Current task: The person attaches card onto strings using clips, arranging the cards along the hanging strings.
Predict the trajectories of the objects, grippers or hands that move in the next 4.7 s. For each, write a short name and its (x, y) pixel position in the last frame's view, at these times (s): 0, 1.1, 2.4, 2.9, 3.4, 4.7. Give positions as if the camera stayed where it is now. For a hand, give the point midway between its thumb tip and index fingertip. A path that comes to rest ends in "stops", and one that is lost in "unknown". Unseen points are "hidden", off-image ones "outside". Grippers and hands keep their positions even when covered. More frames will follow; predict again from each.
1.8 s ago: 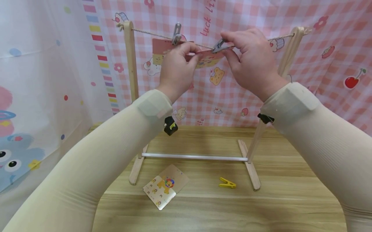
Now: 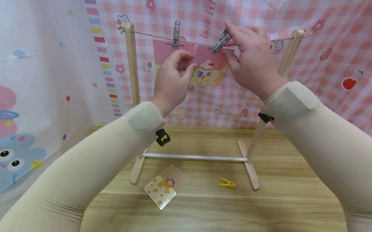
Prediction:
pink and yellow rabbit card: (209, 66) (217, 69) stops
yellow clothespin: (228, 184) (228, 184) (224, 180) stops
left hand: (194, 63) (191, 94) (172, 183) (171, 185) (171, 185) (173, 176)
right hand: (219, 40) (231, 64) (223, 181) (223, 180) (222, 180) (218, 179)

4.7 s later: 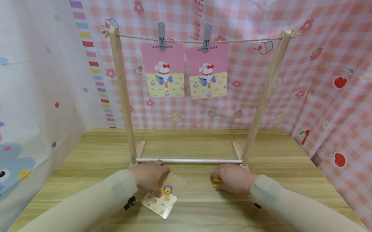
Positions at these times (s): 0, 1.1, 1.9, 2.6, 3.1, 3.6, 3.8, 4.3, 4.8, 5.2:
tan and cream lion card: (165, 195) (167, 196) (168, 196) (170, 196) (170, 196) (171, 196) (171, 195) (173, 192) (176, 188) (178, 185)
yellow clothespin: (216, 182) (216, 182) (216, 183) (216, 183) (216, 182) (215, 181) (215, 179) (214, 177) (215, 174) (215, 171)
left hand: (167, 180) (166, 183) (167, 183) (169, 183) (170, 183) (169, 183) (170, 181) (173, 174) (176, 168) (178, 162)
right hand: (213, 182) (213, 183) (213, 183) (213, 183) (213, 183) (213, 181) (212, 180) (210, 175) (212, 173) (214, 170)

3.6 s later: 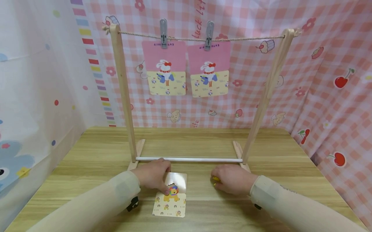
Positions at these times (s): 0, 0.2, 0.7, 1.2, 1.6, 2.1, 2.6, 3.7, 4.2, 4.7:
tan and cream lion card: (171, 195) (172, 194) (173, 191) (176, 187) (178, 184) (182, 176) (184, 167) (191, 148) (197, 138) (203, 130)
yellow clothespin: (216, 180) (215, 178) (215, 176) (216, 173) (216, 170) (216, 166) (214, 160) (213, 146) (217, 137) (221, 130)
left hand: (169, 181) (170, 180) (173, 172) (176, 167) (178, 161) (181, 156) (183, 151) (187, 142) (192, 137) (198, 129)
right hand: (213, 180) (212, 179) (211, 174) (212, 172) (214, 169) (214, 164) (215, 159) (215, 147) (219, 139) (226, 131)

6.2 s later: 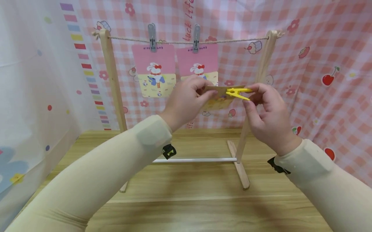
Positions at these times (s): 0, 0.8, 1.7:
tan and cream lion card: (221, 97) (229, 75) (233, 62)
yellow clothespin: (238, 93) (252, 67) (256, 37)
left hand: (214, 95) (223, 73) (226, 61)
right hand: (242, 95) (257, 69) (259, 39)

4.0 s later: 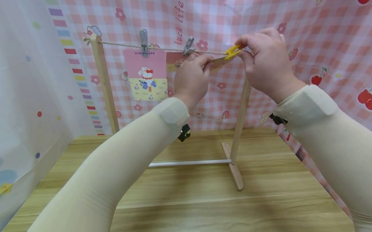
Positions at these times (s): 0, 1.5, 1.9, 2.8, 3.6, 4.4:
yellow clothespin: (234, 52) (233, 53) (233, 53) (231, 53) (231, 51) (232, 44)
right hand: (233, 51) (232, 54) (232, 54) (230, 53) (229, 51) (230, 42)

